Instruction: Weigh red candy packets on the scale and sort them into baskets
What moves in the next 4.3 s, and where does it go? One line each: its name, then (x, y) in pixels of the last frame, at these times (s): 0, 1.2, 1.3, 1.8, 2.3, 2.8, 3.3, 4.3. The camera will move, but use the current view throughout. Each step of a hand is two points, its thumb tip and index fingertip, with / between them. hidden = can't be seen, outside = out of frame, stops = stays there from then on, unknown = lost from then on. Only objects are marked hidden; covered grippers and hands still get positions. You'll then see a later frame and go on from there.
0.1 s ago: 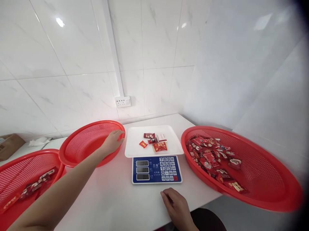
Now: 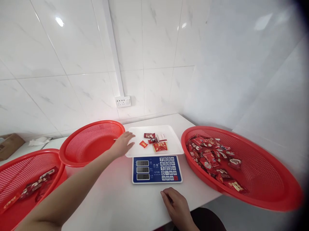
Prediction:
dark red candy packet with small orange-red packet: (149, 137) (120, 127) (115, 132) (117, 141) stops
red and gold candy packet with small dark candy: (159, 146) (159, 146) (159, 146) (163, 146) (142, 134) (125, 142) (107, 151) (107, 151)
white packet with red stripe: (162, 137) (162, 137) (162, 137) (162, 137) (162, 137) (162, 137) (164, 139) (106, 144)
left hand: (133, 142)/(135, 136) (124, 130)/(118, 131) (119, 132)/(113, 132) (165, 150)/(163, 142) (139, 138)/(144, 131) (133, 136)/(131, 129) (167, 141)/(165, 139) (170, 219)/(173, 226)
right hand: (163, 193)/(162, 199) (163, 193)/(163, 199) (163, 192)/(163, 199) (163, 192)/(163, 199) (163, 194)/(163, 200) (163, 194)/(163, 199) (163, 193)/(164, 199) (211, 168)/(207, 164)

